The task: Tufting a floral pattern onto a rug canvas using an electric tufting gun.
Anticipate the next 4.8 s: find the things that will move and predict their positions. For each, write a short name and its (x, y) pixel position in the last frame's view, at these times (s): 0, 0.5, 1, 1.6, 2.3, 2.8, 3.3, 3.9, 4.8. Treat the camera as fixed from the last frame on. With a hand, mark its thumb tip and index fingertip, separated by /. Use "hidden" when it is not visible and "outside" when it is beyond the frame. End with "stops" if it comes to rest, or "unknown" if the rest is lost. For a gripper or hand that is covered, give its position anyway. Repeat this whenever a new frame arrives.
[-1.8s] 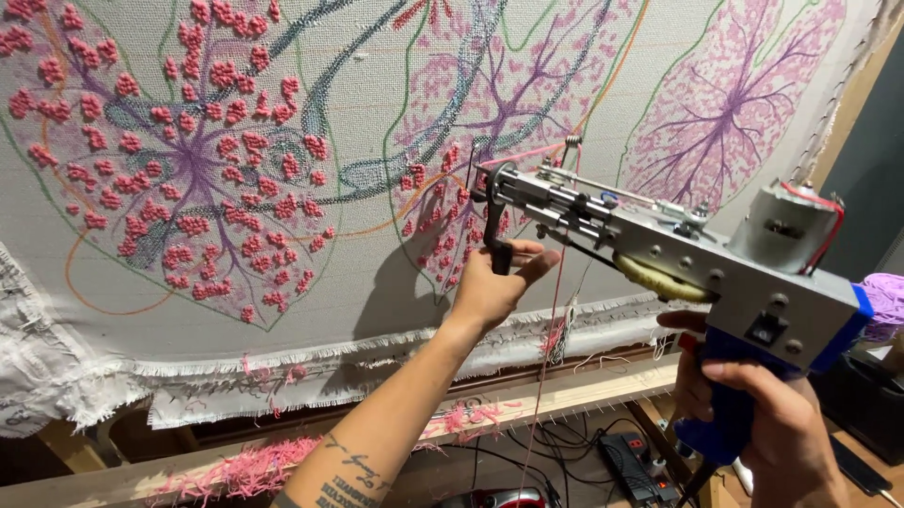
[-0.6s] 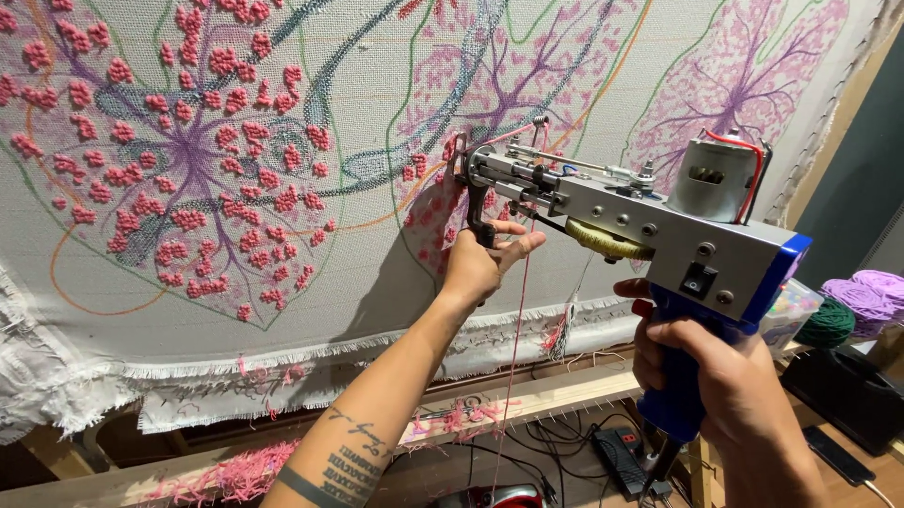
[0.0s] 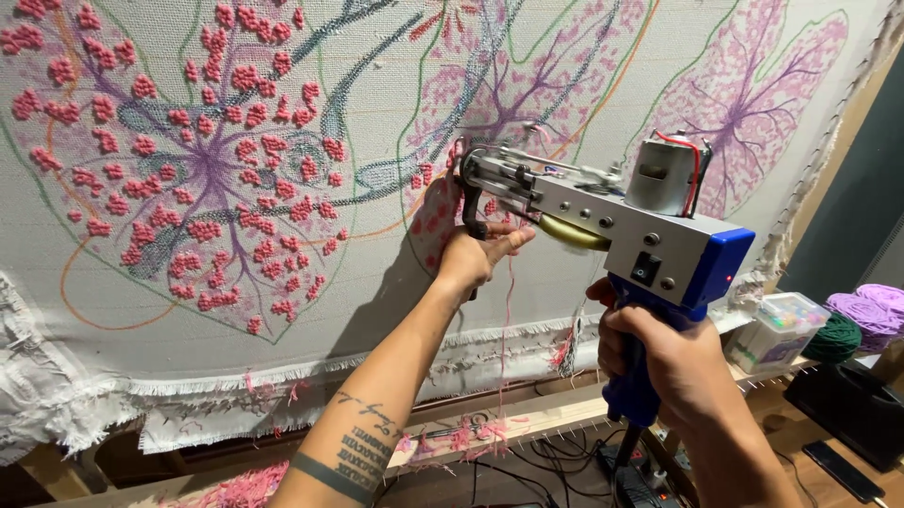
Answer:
silver and blue tufting gun: (629, 233) (666, 231) (730, 255) (727, 257) (690, 240) (648, 230) (656, 214) (744, 253) (716, 238)
pink yarn strand: (508, 303) (513, 315) (543, 314) (545, 323) (528, 320) (523, 311) (538, 315) (556, 319) (547, 314)
left hand: (531, 241)/(520, 242) (537, 239)/(534, 239) (542, 269)/(563, 264) (563, 287)/(568, 291) (554, 262)/(554, 272) (539, 241)/(537, 250) (541, 225)/(541, 233) (566, 260)/(582, 269) (566, 259)/(578, 268)
right hand: (614, 314)/(598, 295) (657, 322)/(623, 289) (740, 352)/(699, 342) (741, 363)/(706, 346) (688, 335)/(655, 307) (637, 324)/(616, 306) (645, 303)/(625, 289) (756, 354)/(710, 335) (724, 334)/(688, 305)

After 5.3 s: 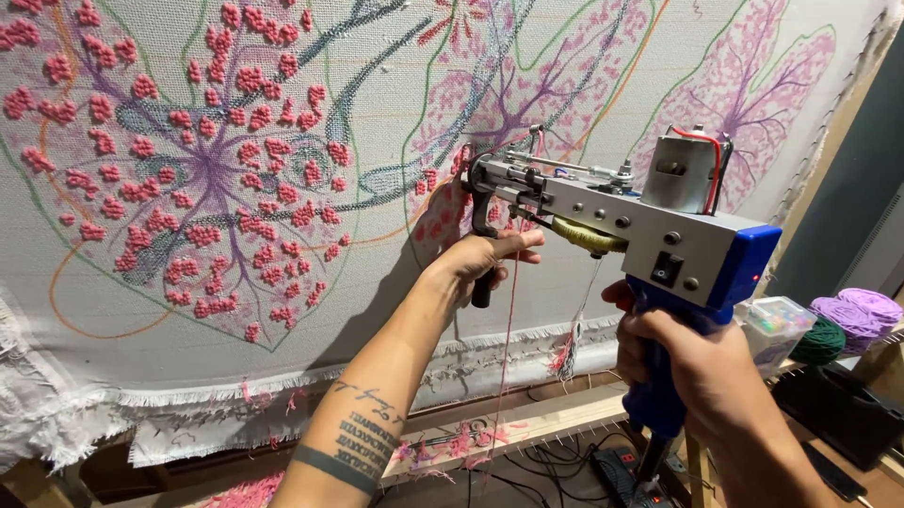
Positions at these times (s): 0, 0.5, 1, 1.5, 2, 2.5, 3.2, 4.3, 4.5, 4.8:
silver and blue tufting gun: (643, 229) (654, 219) (730, 253) (739, 271) (727, 276) (716, 276) (715, 273) (681, 313) (667, 320) (671, 317)
pink yarn strand: (510, 310) (528, 304) (548, 316) (552, 311) (605, 303) (581, 309) (587, 309) (545, 352) (532, 359) (524, 362)
left hand: (540, 237)/(536, 248) (541, 229)/(540, 241) (548, 267)/(578, 262) (584, 248)/(591, 261) (484, 185)/(480, 164) (456, 176)/(449, 176) (457, 175)/(452, 172) (536, 316)/(538, 289) (532, 329)/(535, 308) (537, 316)/(536, 316)
right hand: (631, 318)/(615, 301) (646, 308)/(624, 294) (744, 356)/(696, 321) (750, 368)/(690, 328) (740, 365)/(681, 316) (721, 368)/(666, 318) (720, 366)/(669, 325) (704, 388)/(660, 363) (696, 390)/(658, 370) (701, 358)/(664, 347)

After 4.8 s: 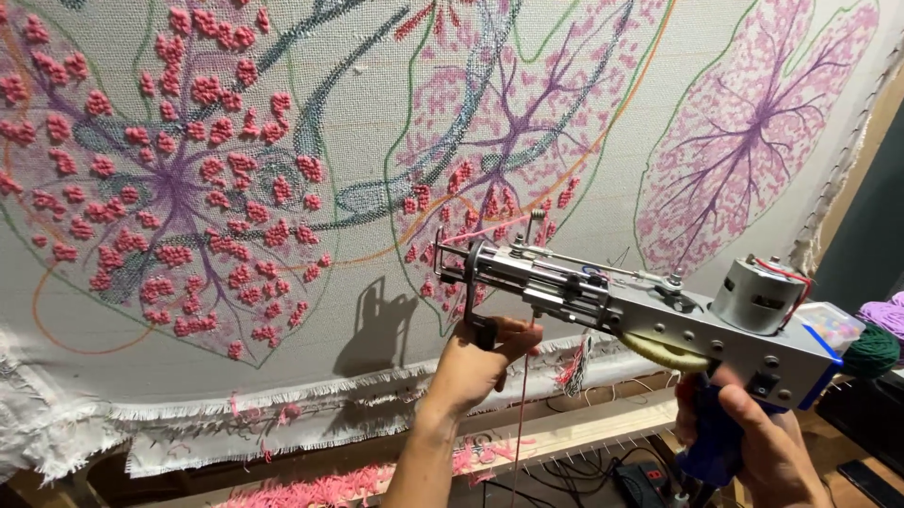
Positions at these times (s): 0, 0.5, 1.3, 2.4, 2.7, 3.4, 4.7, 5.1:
silver and blue tufting gun: (699, 339) (706, 339) (795, 347) (721, 235) (724, 236) (599, 203) (768, 239) (732, 241)
pink yarn strand: (524, 381) (522, 389) (550, 404) (481, 317) (480, 317) (410, 320) (468, 353) (472, 346)
left hand: (537, 332)/(539, 330) (535, 343)/(532, 343) (555, 340)/(569, 323) (459, 309)/(459, 277) (456, 309)/(456, 277) (430, 258)/(442, 235) (509, 263)/(520, 278) (493, 246)/(519, 253)
right hand: (735, 390)/(693, 368) (752, 394)/(724, 374) (815, 437)/(783, 430) (703, 339)/(689, 335) (701, 342)/(687, 334) (549, 304)/(567, 307) (764, 363)/(717, 340) (724, 355)/(691, 345)

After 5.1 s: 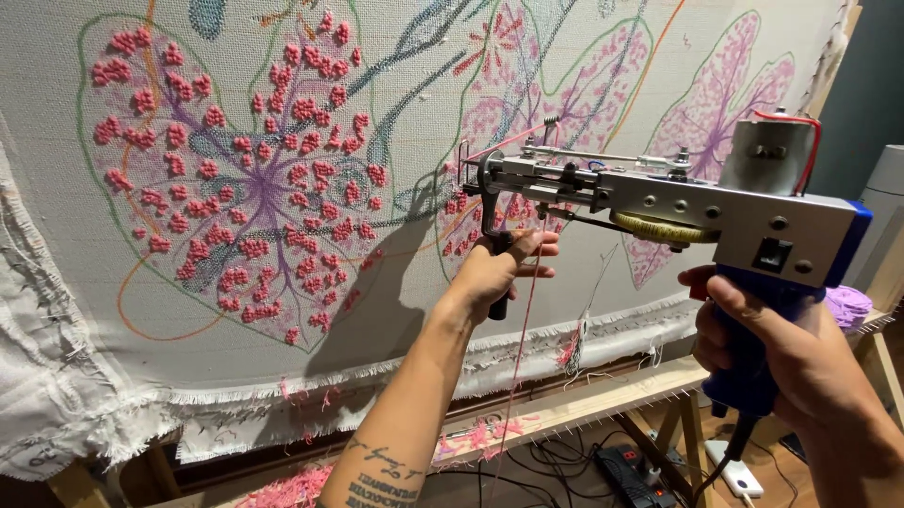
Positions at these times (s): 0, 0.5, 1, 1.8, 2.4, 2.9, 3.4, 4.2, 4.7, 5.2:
silver and blue tufting gun: (718, 214) (737, 217) (692, 208) (612, 182) (660, 185) (738, 210) (742, 224) (735, 235) (717, 242) (694, 232)
pink yarn strand: (527, 310) (546, 309) (515, 310) (482, 307) (501, 297) (534, 307) (588, 280) (565, 285) (556, 301) (534, 321)
left hand: (540, 231)/(553, 240) (541, 239)/(563, 238) (537, 232)/(547, 246) (508, 207)/(519, 212) (520, 213)/(532, 217) (560, 208)/(561, 221) (457, 176)/(441, 173) (443, 155)/(438, 156) (495, 228)/(495, 239) (550, 264)/(552, 274)
right hand: (723, 284)/(694, 288) (741, 285)/(704, 292) (695, 276)/(680, 286) (597, 248)/(611, 260) (657, 246)/(646, 253) (748, 276)/(695, 282) (754, 288)/(704, 295) (745, 293)/(697, 298) (733, 296)/(687, 301) (709, 285)/(676, 295)

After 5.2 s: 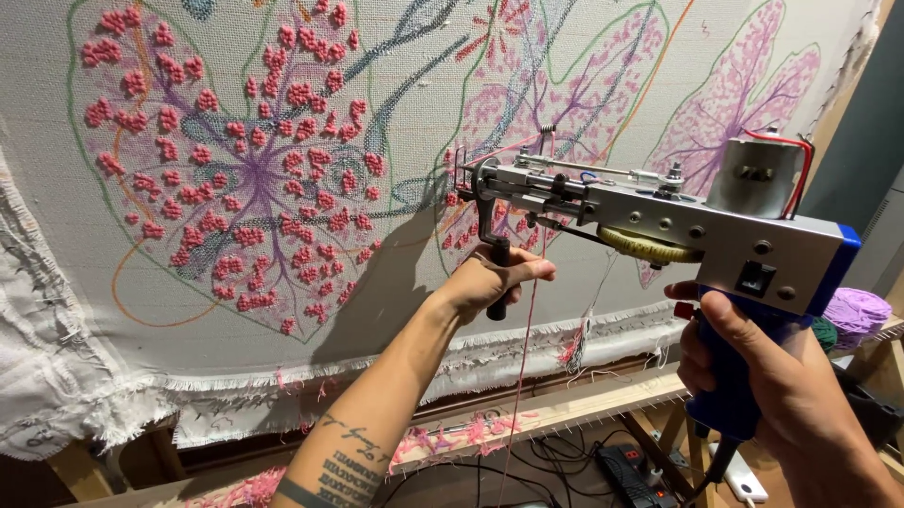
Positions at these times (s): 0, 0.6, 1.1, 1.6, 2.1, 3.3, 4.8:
silver and blue tufting gun: (699, 237) (671, 209) (620, 194) (628, 184) (688, 219) (688, 264) (680, 264)
pink yarn strand: (528, 325) (525, 310) (500, 307) (525, 294) (521, 305) (575, 291) (572, 295)
left hand: (548, 266)/(551, 275) (539, 247)/(539, 254) (518, 224)/(517, 230) (518, 216)/(521, 221) (528, 245)/(549, 233) (451, 169)/(440, 158) (503, 188)/(487, 204)
right hand: (711, 295)/(677, 303) (676, 266)/(654, 280) (601, 248)/(594, 267) (602, 236)/(593, 259) (682, 279)/(659, 290) (697, 315)/(649, 306) (692, 312)/(646, 306)

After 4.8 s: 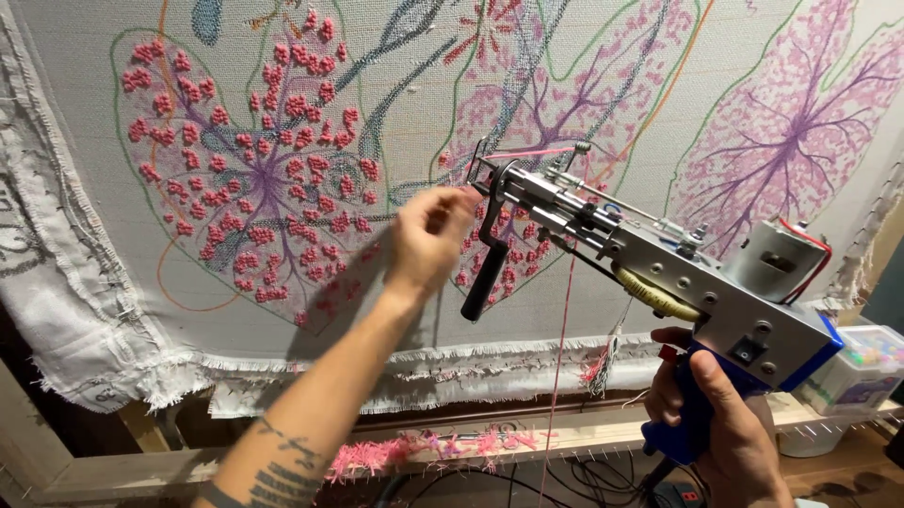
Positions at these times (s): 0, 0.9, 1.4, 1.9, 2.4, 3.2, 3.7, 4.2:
silver and blue tufting gun: (699, 294) (692, 330) (704, 337) (698, 348) (721, 377) (840, 347) (780, 305) (736, 264)
pink yarn strand: (564, 317) (528, 379) (522, 394) (515, 407) (542, 401) (630, 359) (605, 323) (565, 330)
left hand: (474, 200)/(469, 214) (540, 327)/(544, 327) (540, 348)/(542, 353) (535, 354)/(525, 357) (563, 344)/(554, 339) (597, 312)/(605, 319) (582, 285)/(590, 294) (573, 256)/(582, 270)
right hand: (704, 355)/(655, 339) (713, 388)/(688, 383) (725, 391)/(689, 384) (717, 406)/(694, 401) (719, 447)/(703, 432) (827, 438)/(813, 428) (754, 379)/(751, 370) (701, 330)/(713, 326)

